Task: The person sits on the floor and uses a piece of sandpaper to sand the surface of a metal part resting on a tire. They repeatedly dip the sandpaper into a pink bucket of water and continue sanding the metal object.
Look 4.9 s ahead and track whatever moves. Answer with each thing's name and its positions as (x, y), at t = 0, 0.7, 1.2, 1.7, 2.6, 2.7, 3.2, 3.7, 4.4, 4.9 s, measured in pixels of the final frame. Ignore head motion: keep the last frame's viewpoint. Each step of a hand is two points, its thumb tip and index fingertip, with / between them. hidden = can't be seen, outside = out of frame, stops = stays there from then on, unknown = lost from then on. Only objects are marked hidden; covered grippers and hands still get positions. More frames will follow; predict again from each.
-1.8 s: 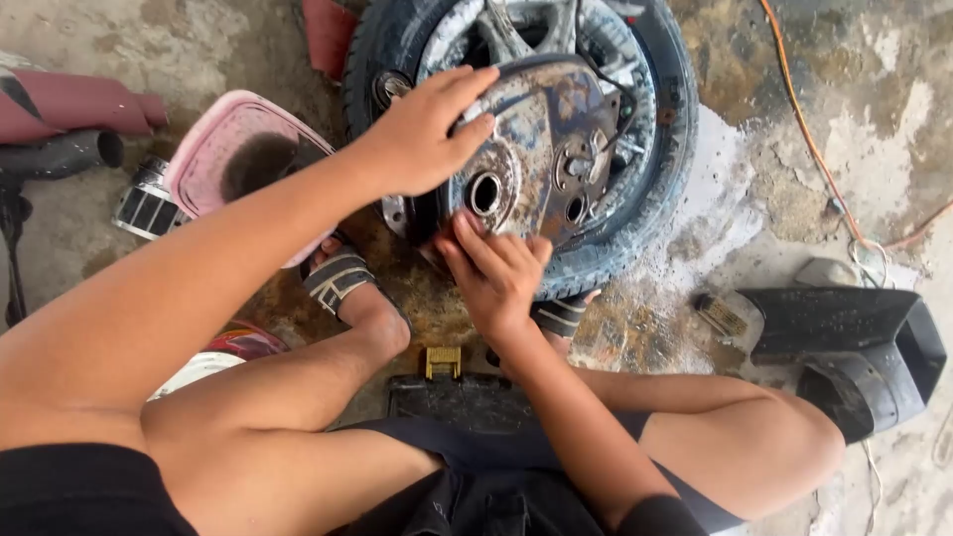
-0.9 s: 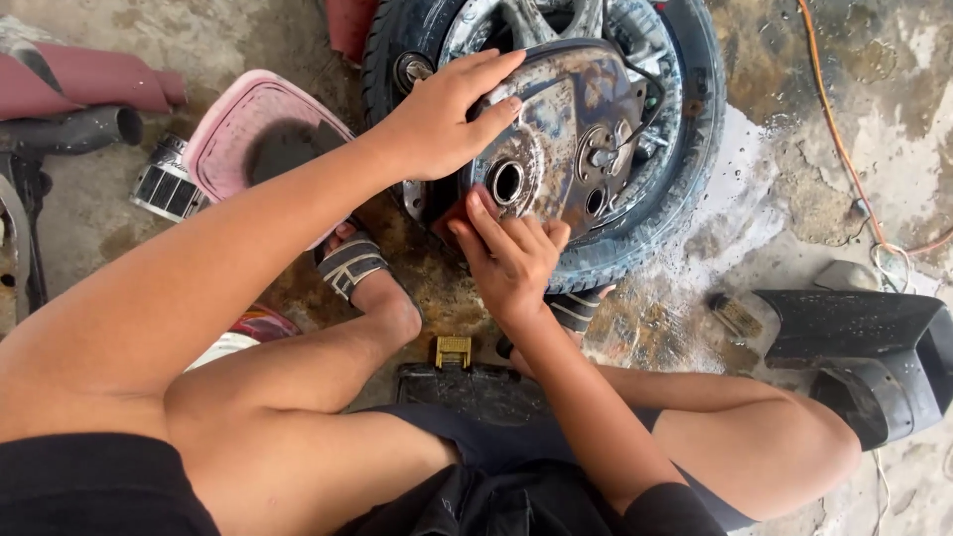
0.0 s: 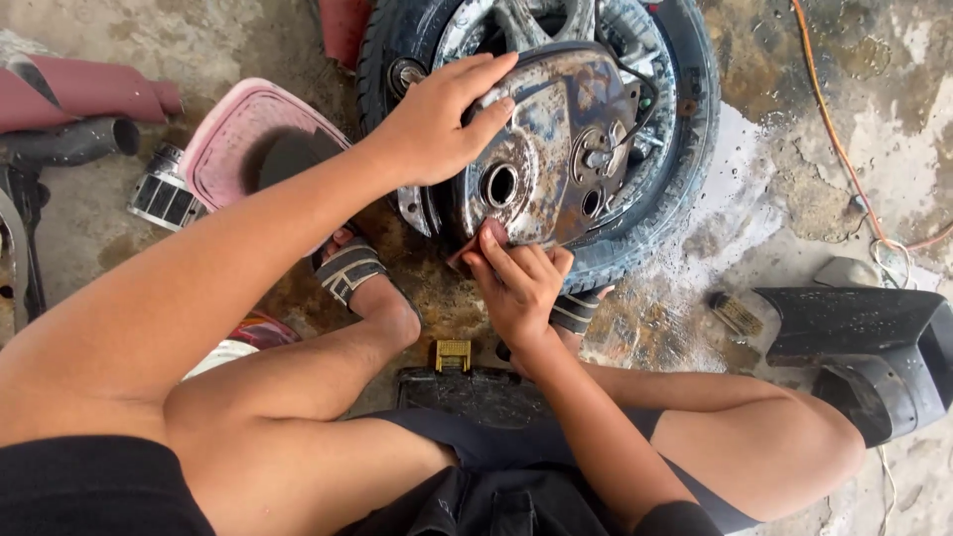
folded reddish-brown sandpaper piece: (478, 243) (476, 239) (457, 230) (459, 233) (544, 272) (550, 270) (597, 258) (605, 265) (611, 257) (609, 258)
left hand: (508, 105)/(514, 55) (508, 108)/(516, 55) (509, 106)/(516, 55) (507, 106)/(514, 54) (508, 106)/(515, 54) (509, 107)/(514, 54) (571, 268)/(576, 228) (566, 256)/(589, 242) (572, 261)/(596, 231) (581, 263)/(584, 237)
right hand: (470, 250)/(482, 234) (471, 251)/(486, 234) (459, 232)/(476, 209) (462, 240)/(480, 214) (545, 277)/(540, 268) (549, 276)/(552, 270) (624, 261)/(625, 263) (626, 280)/(612, 280) (602, 273)/(602, 265) (592, 264)/(598, 274)

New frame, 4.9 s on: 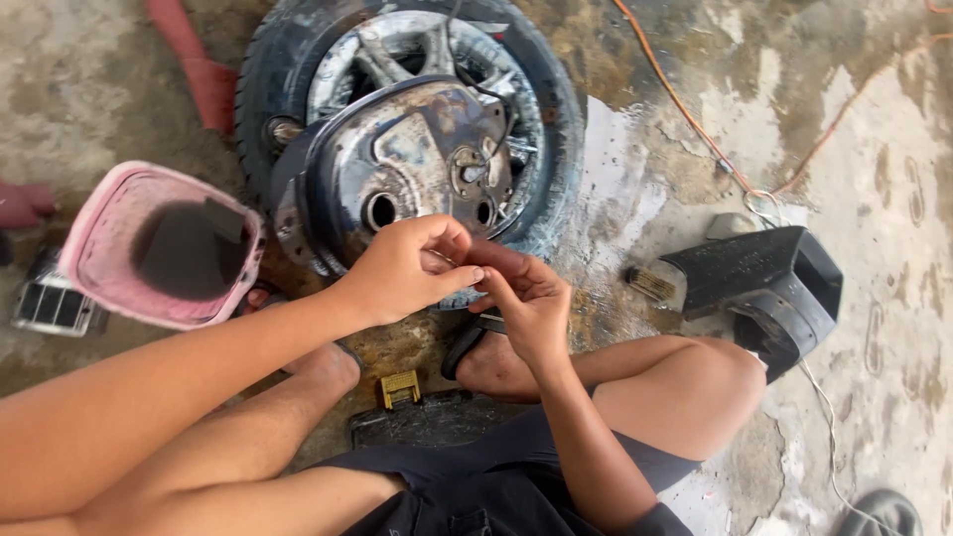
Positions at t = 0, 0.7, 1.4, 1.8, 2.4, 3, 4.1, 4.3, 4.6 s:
folded reddish-brown sandpaper piece: (493, 258) (489, 258) (484, 272) (467, 237) (423, 291) (408, 259) (412, 273) (419, 256) (413, 267)
rusty metal fuel tank: (405, 171) (405, 171) (405, 171) (405, 171) (405, 171) (418, 170) stops
left hand: (469, 267)/(468, 244) (476, 266)/(459, 280) (474, 284)/(475, 228) (458, 225)/(463, 221) (386, 171)/(381, 138) (391, 146)/(377, 98) (392, 141)/(380, 98) stops
right hand: (478, 266)/(488, 274) (490, 273)/(516, 312) (478, 293)/(491, 283) (523, 251)/(509, 238) (430, 274)/(416, 273) (408, 261)/(406, 251) (395, 300)/(398, 268) (401, 278)/(405, 245) (397, 292)/(400, 260)

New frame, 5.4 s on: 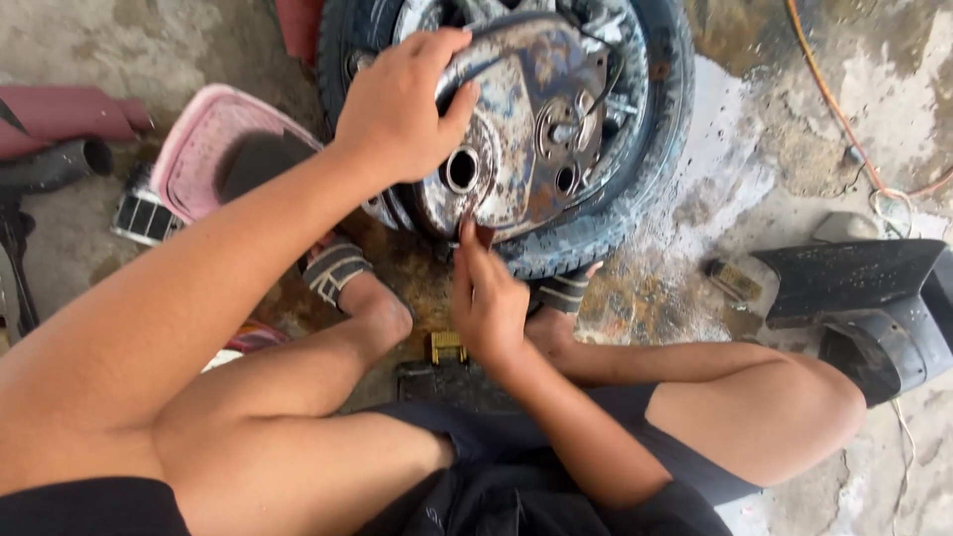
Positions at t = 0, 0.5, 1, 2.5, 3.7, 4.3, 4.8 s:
folded reddish-brown sandpaper piece: (481, 235) (491, 210) (491, 205) (497, 196) (485, 225) (482, 236) (487, 221)
right hand: (462, 258)/(469, 224) (467, 232)/(476, 200) (472, 222)/(473, 194) (473, 216)/(479, 187) (460, 252)/(471, 212) (462, 263)/(469, 230) (466, 245)/(473, 209)

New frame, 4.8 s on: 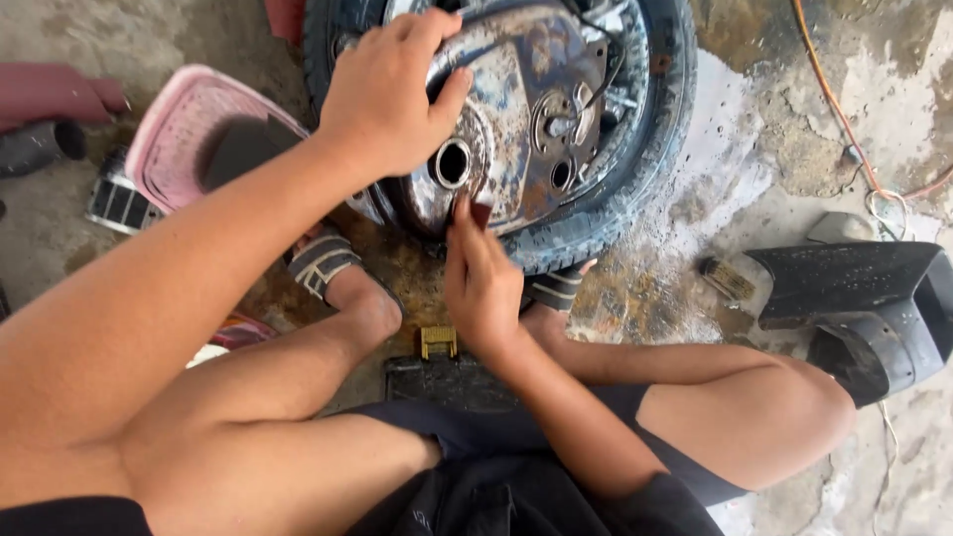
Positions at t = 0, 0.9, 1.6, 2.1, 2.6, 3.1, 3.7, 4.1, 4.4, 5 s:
folded reddish-brown sandpaper piece: (478, 214) (477, 216) (478, 234) (475, 207) (488, 192) (477, 196) (484, 186) (473, 204) (457, 223) (475, 199)
left hand: (466, 70)/(458, 25) (464, 69)/(459, 25) (468, 75)/(460, 27) (466, 70)/(448, 52) (465, 72)/(456, 32) (463, 75)/(453, 25) stops
right hand: (455, 239)/(463, 203) (459, 244)/(463, 209) (463, 264)/(462, 233) (456, 236)/(461, 203) (474, 212)/(471, 185) (461, 219)/(454, 207) (460, 212)/(469, 177) (446, 230)/(458, 193) (429, 254)/(443, 215) (468, 220)/(453, 224)

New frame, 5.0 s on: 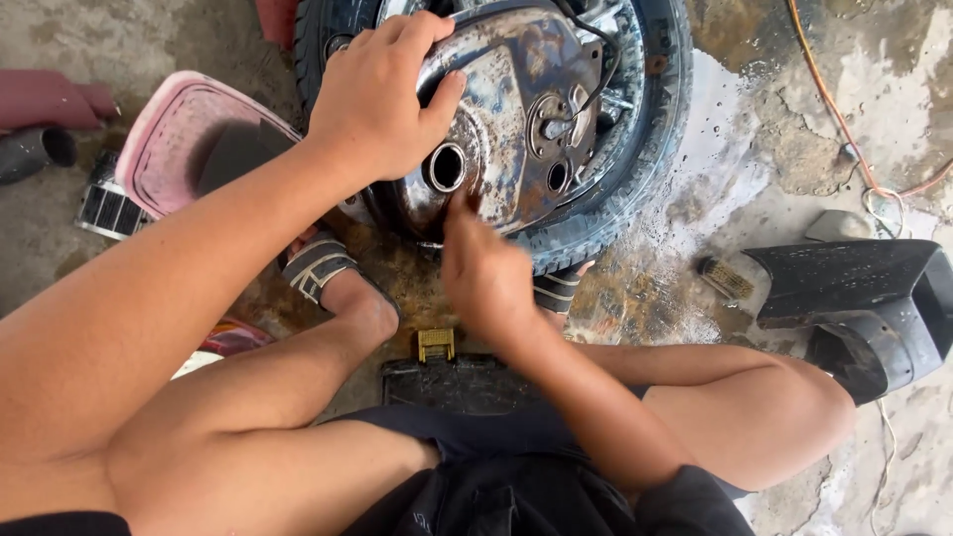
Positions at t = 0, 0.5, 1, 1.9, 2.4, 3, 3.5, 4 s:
folded reddish-brown sandpaper piece: (471, 203) (454, 222) (460, 219) (461, 215) (481, 182) (467, 204) (477, 192) (468, 203)
right hand: (464, 224)/(448, 229) (438, 252)/(437, 218) (452, 245)/(437, 209) (432, 247)/(446, 206) (459, 208)/(467, 166) (455, 235)/(448, 199) (458, 213)/(444, 221) (457, 231)/(446, 197)

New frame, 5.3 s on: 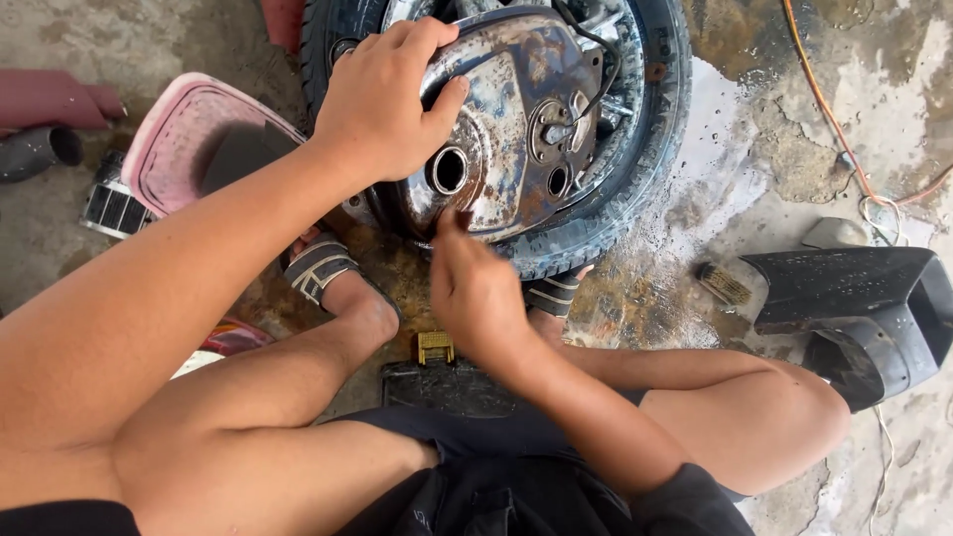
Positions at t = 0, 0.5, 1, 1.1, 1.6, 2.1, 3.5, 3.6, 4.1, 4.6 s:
folded reddish-brown sandpaper piece: (462, 219) (457, 224) (462, 225) (480, 207) (492, 190) (494, 152) (495, 143) (498, 177) (496, 139) (499, 139)
left hand: (462, 82)/(453, 33) (465, 77)/(457, 28) (461, 83)/(454, 32) (462, 86)/(453, 36) (462, 82)/(453, 32) (464, 80)/(456, 29) (471, 65)/(450, 37) (473, 63)/(450, 36) (470, 59)/(448, 33) (451, 31)/(448, 54)
right hand: (444, 244)/(435, 253) (438, 248)/(441, 275) (447, 253)/(440, 220) (468, 230)/(455, 233) (489, 213)/(473, 185) (475, 178)/(477, 142) (476, 167)/(463, 143) (485, 206)/(478, 173) (490, 166)/(478, 132) (493, 166)/(472, 145)

